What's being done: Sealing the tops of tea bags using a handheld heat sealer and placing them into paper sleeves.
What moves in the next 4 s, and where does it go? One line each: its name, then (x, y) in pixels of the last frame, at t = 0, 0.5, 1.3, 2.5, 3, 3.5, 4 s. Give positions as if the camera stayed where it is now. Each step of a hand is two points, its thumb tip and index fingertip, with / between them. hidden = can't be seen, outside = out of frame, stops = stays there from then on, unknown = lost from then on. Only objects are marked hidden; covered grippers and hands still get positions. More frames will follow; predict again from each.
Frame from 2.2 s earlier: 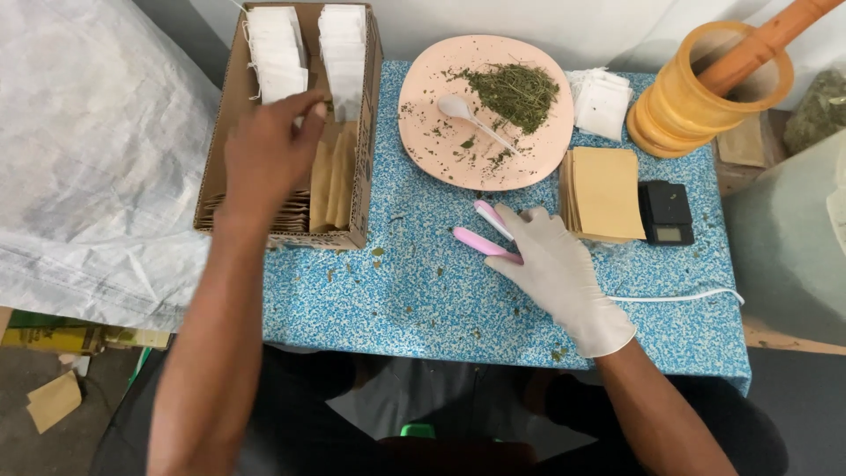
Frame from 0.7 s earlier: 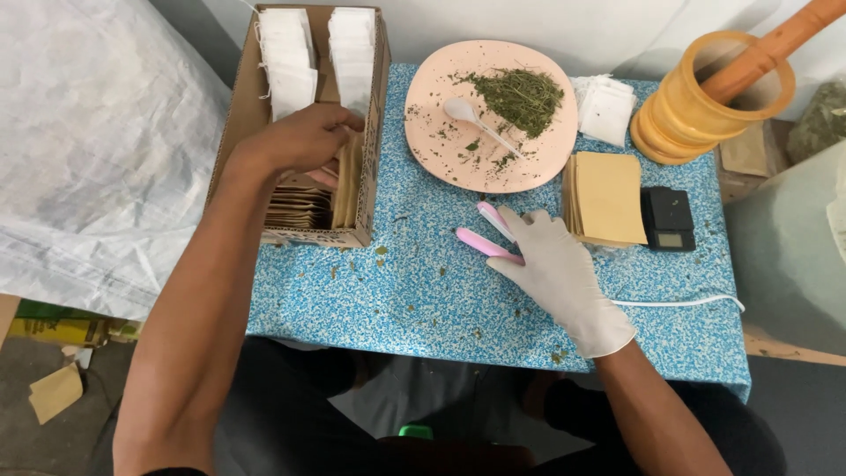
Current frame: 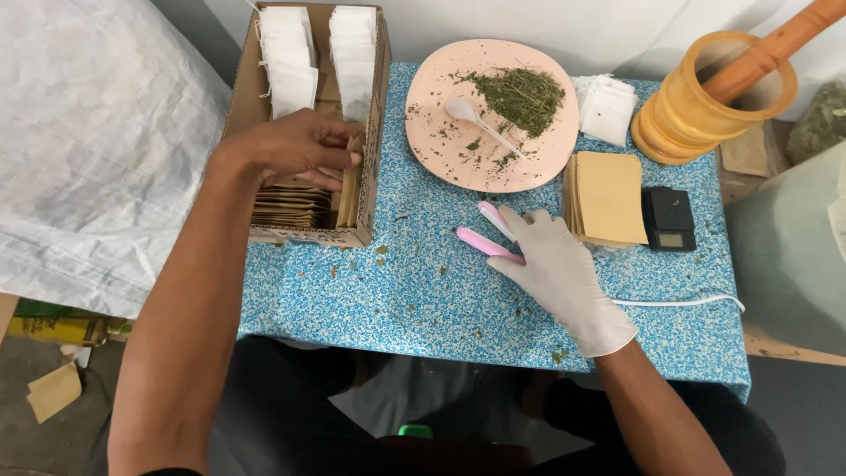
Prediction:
left hand: (362, 159)/(367, 131) (363, 147)/(367, 135) (352, 135)/(357, 121) (434, 210)/(457, 210) (430, 238)/(448, 230) (273, 110)/(269, 114) (311, 115)/(279, 98)

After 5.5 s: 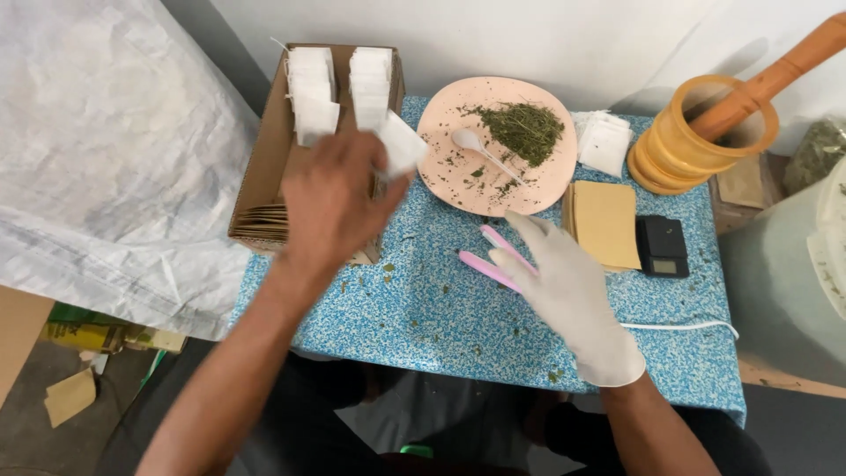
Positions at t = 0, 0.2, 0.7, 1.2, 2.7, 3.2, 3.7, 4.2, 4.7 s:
pink handheld heat sealer: (506, 266) (506, 266) (506, 266) (506, 266) (509, 267) (528, 256) (537, 274) (512, 282) (510, 282)
white filled tea bag: (399, 144) (467, 202) (503, 245) (489, 261) (443, 248) (441, 249) (475, 272) (480, 281) (484, 286)
left hand: (407, 170)/(379, 169) (457, 230)/(439, 221) (492, 269)/(472, 263) (470, 277)/(454, 262) (439, 270)/(434, 204) (437, 270)/(432, 204) (462, 296)/(465, 236) (472, 307)/(478, 248) (475, 310)/(482, 252)
right hand: (485, 245)/(505, 215) (508, 243)/(501, 219) (501, 238)/(493, 237) (503, 238)/(496, 234) (493, 287)/(520, 244) (518, 273)/(531, 246) (537, 290)/(521, 272) (517, 295)/(504, 278) (507, 293)/(498, 281)

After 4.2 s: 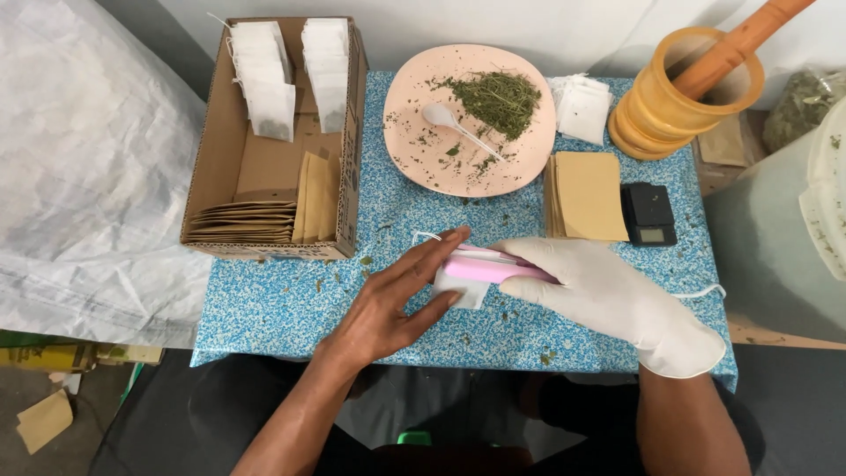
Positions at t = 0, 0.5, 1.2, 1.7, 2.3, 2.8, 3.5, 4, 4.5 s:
pink handheld heat sealer: (498, 267) (497, 268) (488, 266) (485, 258) (472, 256) (466, 253) (474, 243) (468, 217) (487, 185)
white filled tea bag: (461, 280) (464, 285) (462, 280) (458, 270) (448, 271) (441, 264) (448, 258) (445, 235) (461, 206)
left hand: (457, 300)/(458, 237) (461, 302)/(463, 241) (459, 298)/(444, 220) (446, 277)/(430, 249) (447, 273)/(455, 271) (440, 263)/(446, 268) (454, 250)/(455, 257) (457, 226)/(456, 232) (471, 191)/(471, 195)
right hand: (504, 283)/(489, 264) (494, 282)/(483, 268) (494, 282)/(484, 259) (489, 272)/(478, 250) (478, 272)/(462, 239) (469, 267)/(457, 232) (478, 255)/(470, 224) (468, 229)/(467, 207) (485, 204)/(489, 172)

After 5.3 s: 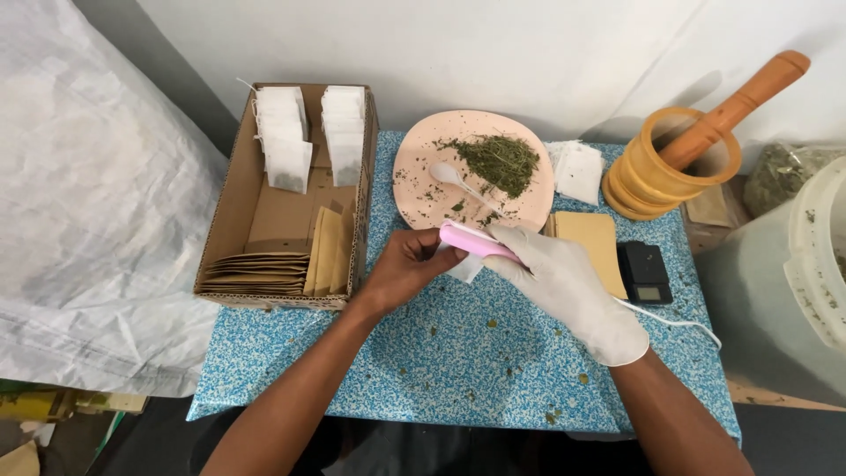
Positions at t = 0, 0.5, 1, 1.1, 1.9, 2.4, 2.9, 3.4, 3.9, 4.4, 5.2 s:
left hand: (472, 251)/(473, 255) (468, 258)/(471, 259) (472, 258)/(470, 265) (472, 258)/(470, 266) (468, 257)/(461, 272) (465, 255)/(455, 270) (463, 255)/(457, 269) stops
right hand: (488, 258)/(485, 231) (488, 264)/(485, 238) (487, 263)/(482, 240) (487, 263)/(481, 239) (488, 262)/(480, 244) (486, 258)/(479, 248) (486, 256)/(477, 252) (485, 254)/(477, 251) (484, 254)/(477, 249) (484, 256)/(478, 245) (483, 259)/(481, 240)

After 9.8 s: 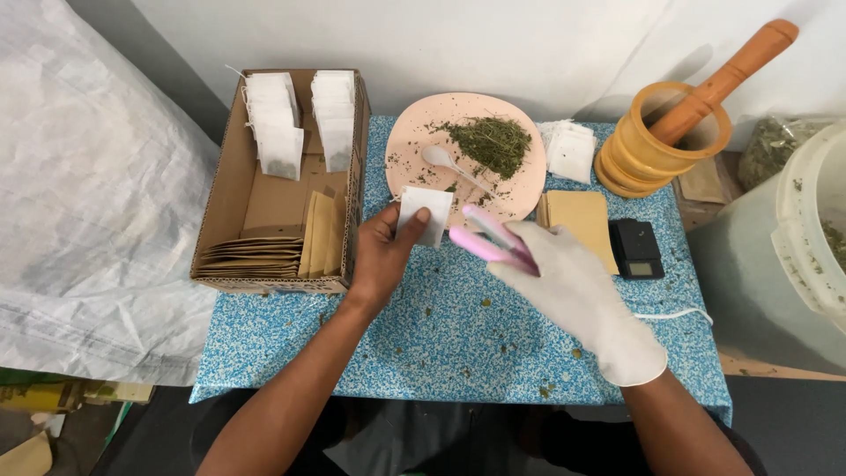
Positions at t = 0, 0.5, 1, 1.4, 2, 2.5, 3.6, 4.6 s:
pink handheld heat sealer: (498, 242) (483, 279) (480, 285) (491, 293) stops
white filled tea bag: (423, 216) (423, 217) (426, 217) (428, 218) (426, 217) (427, 218) (431, 219) (479, 227)
brown paper sleeve: (582, 229) (582, 229) (582, 229) (582, 229) (576, 232) (574, 241) (550, 160) (446, 244)
left hand: (425, 211)/(431, 218) (425, 210)/(430, 218) (427, 211)/(432, 217) (429, 210)/(435, 217) (428, 212)/(433, 216) (428, 216)/(434, 210) (431, 219)/(433, 222) (476, 229)/(487, 217)
right hand: (490, 262)/(506, 232) (473, 302)/(485, 269) (469, 306)/(480, 264) (524, 268)/(537, 232) (580, 277)/(574, 245) (584, 284)/(579, 261) (589, 171)/(579, 164) (507, 186)/(482, 158)

